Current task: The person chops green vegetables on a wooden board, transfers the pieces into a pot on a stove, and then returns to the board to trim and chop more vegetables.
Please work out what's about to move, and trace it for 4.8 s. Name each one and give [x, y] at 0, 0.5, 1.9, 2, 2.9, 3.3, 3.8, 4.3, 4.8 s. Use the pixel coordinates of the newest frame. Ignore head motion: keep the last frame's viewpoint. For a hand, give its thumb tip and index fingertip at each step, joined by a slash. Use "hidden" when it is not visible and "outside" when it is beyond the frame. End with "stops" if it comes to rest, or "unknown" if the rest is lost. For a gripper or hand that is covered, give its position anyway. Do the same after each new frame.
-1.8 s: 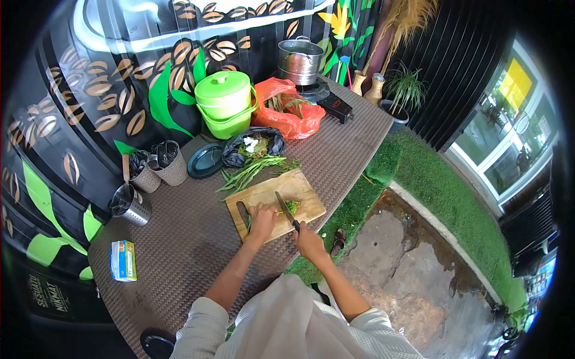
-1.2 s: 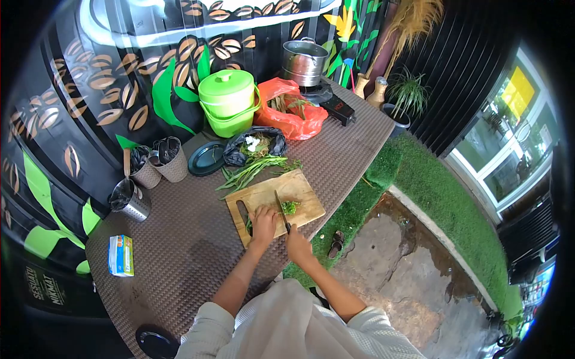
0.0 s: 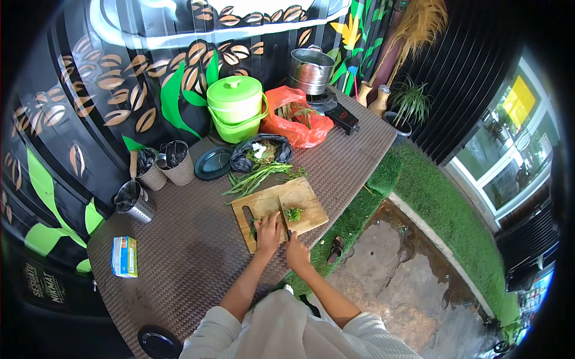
left hand: [281, 221]/[278, 211] [278, 222]/[276, 207] [276, 225]/[272, 222] [275, 224]/[272, 222] [275, 225]/[270, 221] [275, 226]/[272, 223] [278, 217]/[279, 213] [271, 213]/[270, 209] [265, 219]/[262, 216]

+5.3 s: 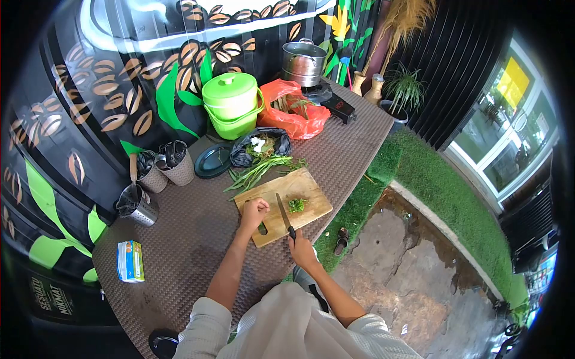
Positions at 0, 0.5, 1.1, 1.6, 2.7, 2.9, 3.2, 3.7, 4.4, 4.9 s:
black-handled kitchen knife: [285, 215] [287, 218] [295, 210] [293, 210] [289, 208] [287, 202] [289, 211] stops
left hand: [269, 207]/[267, 203] [271, 203]/[269, 200] [285, 213]/[286, 211] [284, 213]/[285, 211] [284, 213]/[284, 212] [285, 214]/[285, 213] [284, 214]/[285, 206] stops
right hand: [290, 236]/[297, 233] [295, 237]/[302, 233] [300, 230]/[307, 227] [297, 231]/[304, 225] [292, 230]/[300, 224] [293, 226]/[300, 215] [293, 231]/[300, 227] stops

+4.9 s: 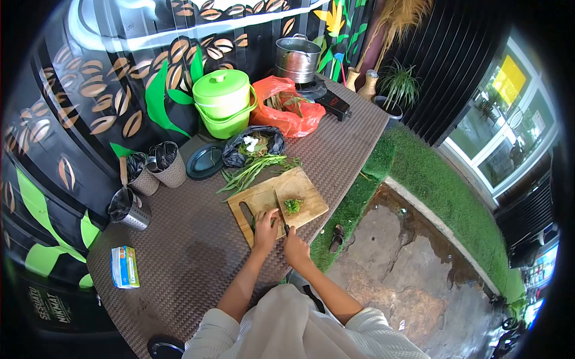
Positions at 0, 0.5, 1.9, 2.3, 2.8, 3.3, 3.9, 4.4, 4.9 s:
left hand: [278, 217]/[277, 207] [278, 218]/[277, 210] [276, 219]/[275, 215] [276, 220]/[273, 218] [274, 219]/[273, 219] [273, 220]/[270, 219] [272, 216]/[272, 214] stops

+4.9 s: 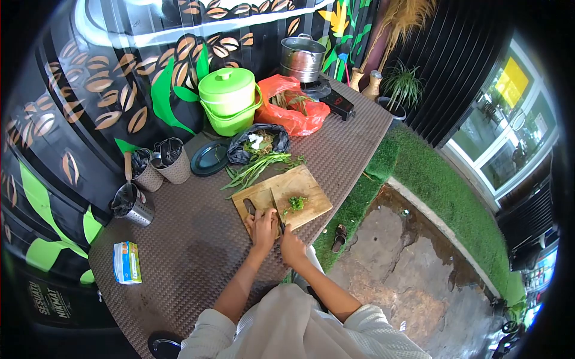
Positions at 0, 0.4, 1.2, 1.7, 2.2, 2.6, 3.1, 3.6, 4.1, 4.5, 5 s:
black-handled kitchen knife: [278, 212] [277, 211] [287, 205] [283, 210] [276, 217] [278, 216] [288, 208] [286, 205] stops
short green vegetable stalks: hidden hidden hidden [259, 224] [254, 218] [254, 213] hidden hidden hidden hidden hidden
left hand: [276, 217]/[275, 210] [273, 216]/[273, 209] [277, 215]/[280, 212] [259, 216]/[252, 214] [261, 212]/[258, 211] [264, 208]/[262, 202] [278, 216]/[277, 213] stops
right hand: [282, 235]/[289, 229] [282, 234]/[290, 229] [293, 225]/[301, 221] [288, 232]/[296, 229] [286, 235]/[293, 232] [286, 235]/[293, 232] [295, 228]/[302, 223] [293, 226]/[299, 220] stops

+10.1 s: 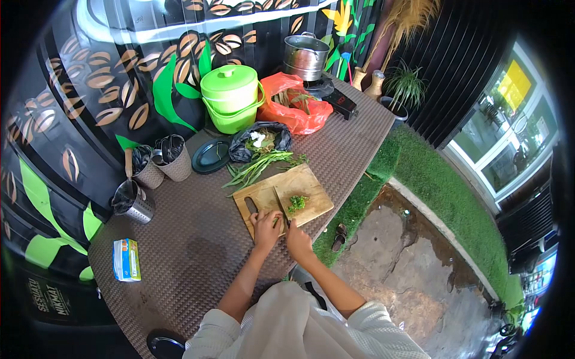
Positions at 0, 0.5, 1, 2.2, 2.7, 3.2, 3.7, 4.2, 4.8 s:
short green vegetable stalks: [276, 221] [276, 219] [276, 219] [276, 224] hidden hidden hidden [268, 226] [264, 224]
left hand: [281, 216]/[280, 213] [281, 216]/[279, 210] [280, 215]/[278, 210] [279, 219]/[279, 214] [277, 217]/[275, 210] [276, 219]/[275, 213] [275, 218]/[273, 212] [274, 219]/[270, 210] [275, 219]/[268, 214]

